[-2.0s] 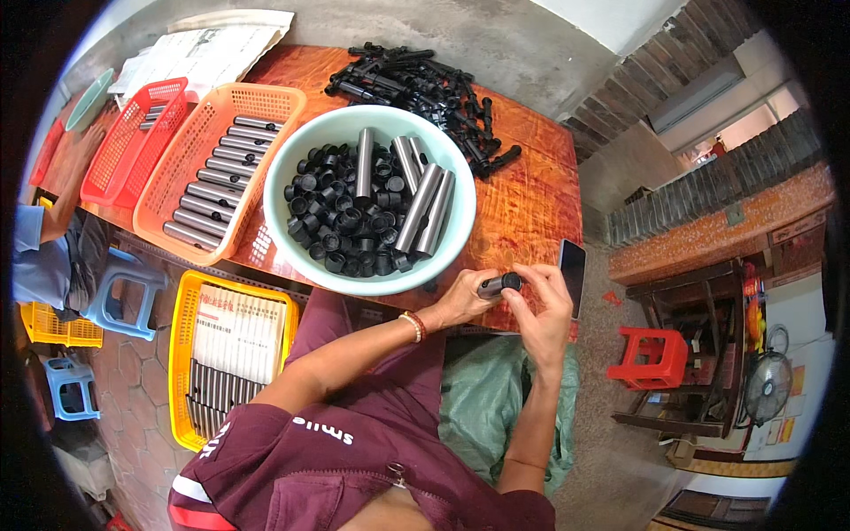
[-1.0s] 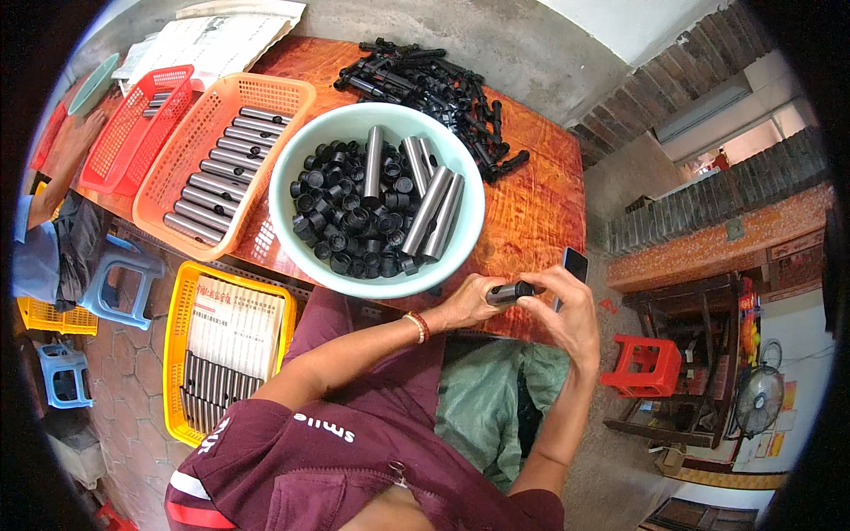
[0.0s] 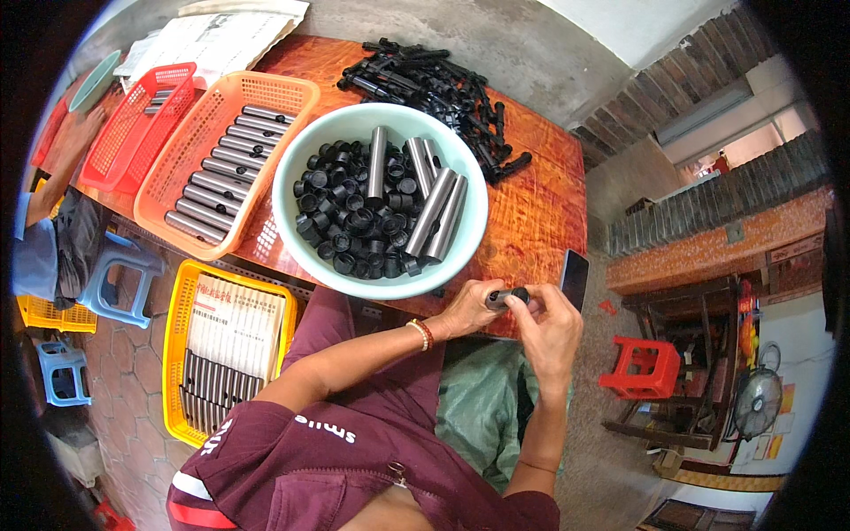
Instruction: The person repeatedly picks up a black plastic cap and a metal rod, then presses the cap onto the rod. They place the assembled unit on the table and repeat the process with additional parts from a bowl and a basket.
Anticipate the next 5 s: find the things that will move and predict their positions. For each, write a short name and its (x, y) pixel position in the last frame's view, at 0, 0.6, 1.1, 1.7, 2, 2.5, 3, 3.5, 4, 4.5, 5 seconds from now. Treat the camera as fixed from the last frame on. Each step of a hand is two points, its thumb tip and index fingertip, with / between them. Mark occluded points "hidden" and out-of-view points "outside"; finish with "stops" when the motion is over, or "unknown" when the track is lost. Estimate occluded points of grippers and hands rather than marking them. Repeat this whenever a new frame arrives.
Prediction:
metal tube: (498, 300) (486, 303) hidden hidden hidden hidden hidden (496, 309) (266, 146) (242, 167) hidden
black plastic cap: (519, 296) hidden hidden hidden hidden hidden hidden (515, 302) (294, 124) hidden hidden
left hand: (509, 303)/(499, 299) (502, 304)/(503, 296) (499, 321)/(499, 295) (507, 318)/(509, 290) (507, 310)/(516, 284) (501, 320)/(505, 298) (507, 308)/(501, 300) (496, 319)/(495, 303) (258, 176)/(257, 146) (228, 172)/(244, 161) (242, 163)/(256, 139)
right hand: (511, 302)/(529, 296) (476, 251)/(488, 270) (469, 257)/(483, 276) (464, 256)/(480, 269) (472, 252)/(483, 264) (465, 264)/(471, 274) (479, 250)/(481, 272) (569, 259)/(534, 259) (502, 288)/(509, 281) stops

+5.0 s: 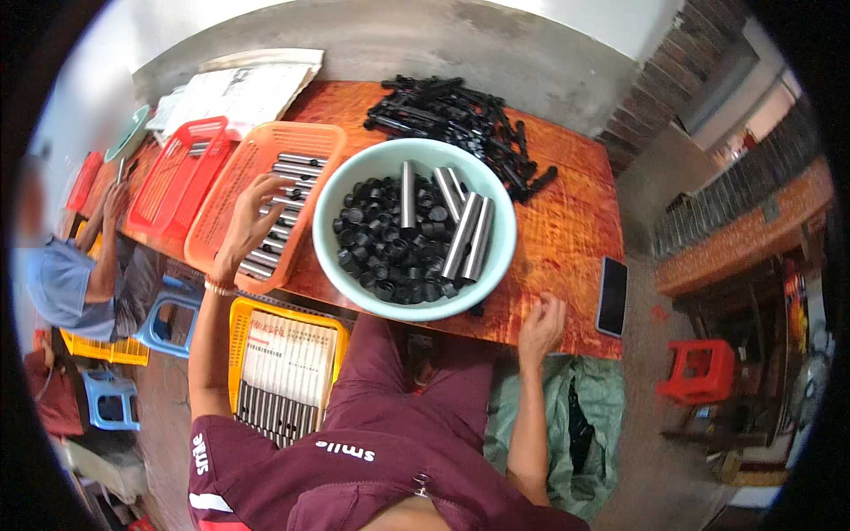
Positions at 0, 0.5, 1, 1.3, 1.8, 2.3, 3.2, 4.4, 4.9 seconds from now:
metal tube: (461, 236) (461, 236) (462, 230) (461, 232) (449, 237) (475, 307) (425, 298) (466, 336) (429, 263)
black plastic insert rod: (475, 311) (496, 290) (515, 269) (515, 271) (513, 278) (515, 265) (514, 284) (528, 336) (524, 352)
left hand: (281, 207)/(291, 185) (359, 247)/(368, 233) (458, 251)/(444, 228) (458, 250)/(443, 215) (431, 233)/(449, 237) (449, 293)/(485, 290) (440, 316)/(444, 307) (493, 363)/(488, 350) (442, 251)/(448, 273)
right hand: (541, 304)/(545, 297) (471, 307)/(501, 276) (513, 296)/(527, 282) (512, 297)/(527, 287) (509, 297)/(530, 284) (509, 317)/(523, 275) (514, 297)/(529, 294) (547, 333)/(532, 310) (541, 347)/(509, 338)

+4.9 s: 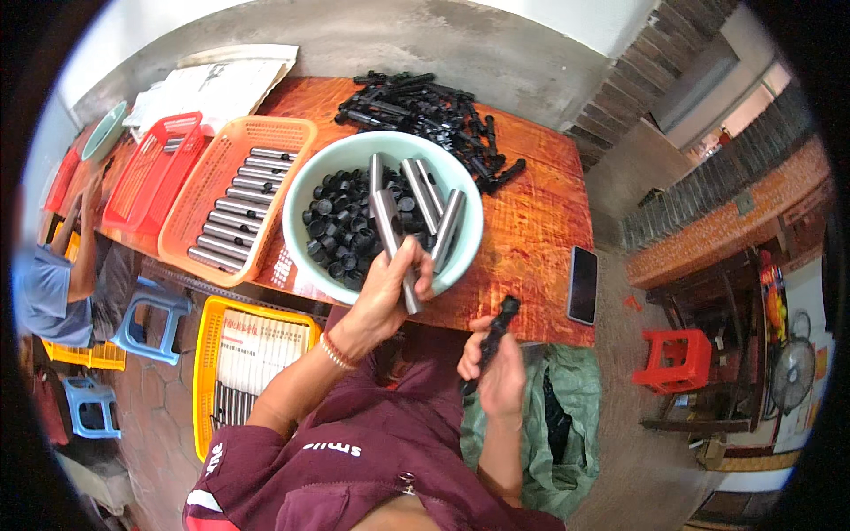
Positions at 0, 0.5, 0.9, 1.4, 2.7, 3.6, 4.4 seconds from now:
metal tube: (396, 250) (410, 253) (425, 270) (429, 270) (428, 278) (419, 280) (393, 259)
black plastic insert rod: (494, 337) (438, 340) (441, 357) (445, 367) (444, 360) hidden (438, 337)
left hand: (409, 238)/(415, 260) (418, 236)/(428, 258) (434, 265)/(438, 290) (427, 261)/(444, 278) (447, 278)/(445, 298) (438, 281)/(440, 300) (404, 232)/(411, 258)
right hand: (511, 332)/(478, 324) (443, 336)/(425, 341) (442, 335)/(426, 345) (440, 342)/(429, 342) (442, 343)/(438, 363) (438, 343)/(437, 354) (423, 342)/(443, 337)

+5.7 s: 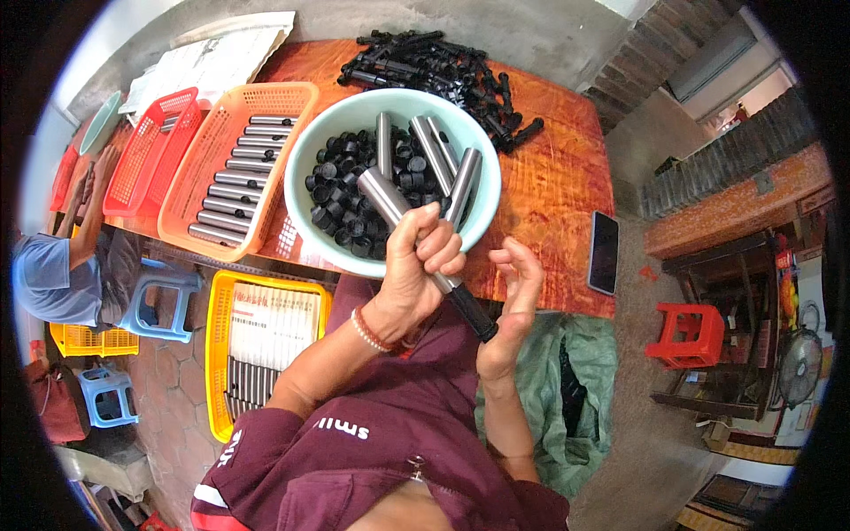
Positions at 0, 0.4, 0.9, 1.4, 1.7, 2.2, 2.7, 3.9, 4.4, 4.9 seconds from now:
metal tube: (408, 231) (421, 242) (434, 252) (433, 251) (432, 252) (422, 246) (445, 257) (298, 247) (343, 263) (445, 278)
left hand: (429, 203)/(412, 239) (444, 217)/(429, 251) (458, 233)/(444, 262) (452, 225)/(436, 258) (451, 225)/(435, 260) (440, 213)/(423, 245) (466, 230)/(447, 258) (310, 226)/(303, 257) (373, 263)/(361, 279) (480, 299)/(459, 304)
right hand: (529, 321)/(511, 244) (534, 314)/(514, 240) (528, 295)/(507, 231) (568, 300)/(528, 239) (554, 296)/(521, 243) (577, 360)/(592, 272) (547, 304)/(522, 274) (410, 215)/(406, 198) (409, 199)/(404, 193) (501, 200)/(498, 177)

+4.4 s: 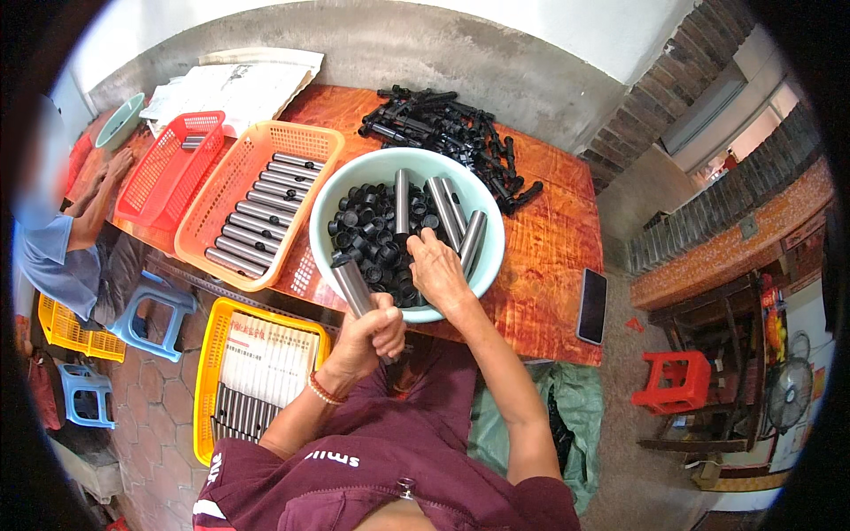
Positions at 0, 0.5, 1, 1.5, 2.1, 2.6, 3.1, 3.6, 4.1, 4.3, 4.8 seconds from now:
metal tube: (364, 307) (451, 326) (507, 304) (509, 309) (511, 311) (513, 314) (511, 309) (513, 311) (513, 332) (508, 333) hidden
black plastic cap: hidden (504, 252) (563, 290) (534, 301) (532, 304) (534, 307) (527, 303) (531, 304) hidden hidden hidden
left hand: (393, 309)/(379, 322) (482, 346)/(462, 350) (524, 315)/(514, 310) (521, 319)/(522, 305) (523, 321)/(516, 312) (523, 326)/(515, 318) (526, 326)/(522, 316) (523, 326)/(525, 316) (524, 346)/(535, 317) (526, 345)/(533, 319) (520, 353)/(528, 323)
right hand: (419, 253)/(415, 247) (503, 259)/(501, 238) (565, 293)/(570, 279) (530, 311)/(537, 292) (534, 317)/(533, 293) (530, 321)/(540, 300) (526, 318)/(538, 286) (532, 315)/(534, 288) (498, 285)/(507, 294) (489, 285)/(506, 304) (481, 294)/(502, 309)

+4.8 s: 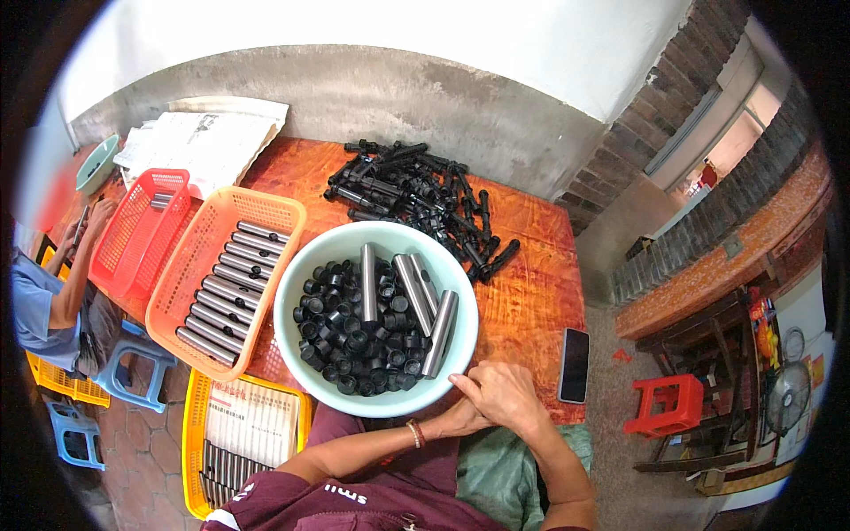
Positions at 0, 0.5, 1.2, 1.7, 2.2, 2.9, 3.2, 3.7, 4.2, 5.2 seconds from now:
metal tube: hidden hidden hidden (495, 408) (484, 418) (249, 266) (257, 274) hidden hidden hidden
left hand: (501, 421)/(508, 391) (514, 412)/(520, 384) (510, 410)/(513, 392) (511, 407)/(504, 402) (484, 436)/(484, 416) (244, 274)/(252, 256) (248, 274)/(262, 267) (190, 351)/(190, 343) (347, 455)/(340, 440) (350, 470)/(346, 458)
right hand: (456, 377)/(479, 386) (466, 370)/(484, 377) (469, 381)/(475, 381) (481, 366)/(486, 375) (551, 365)/(529, 354) (509, 377)/(512, 367) (508, 378)/(510, 370) (505, 381)/(508, 372) (502, 375)/(505, 366) (496, 376)/(504, 368)

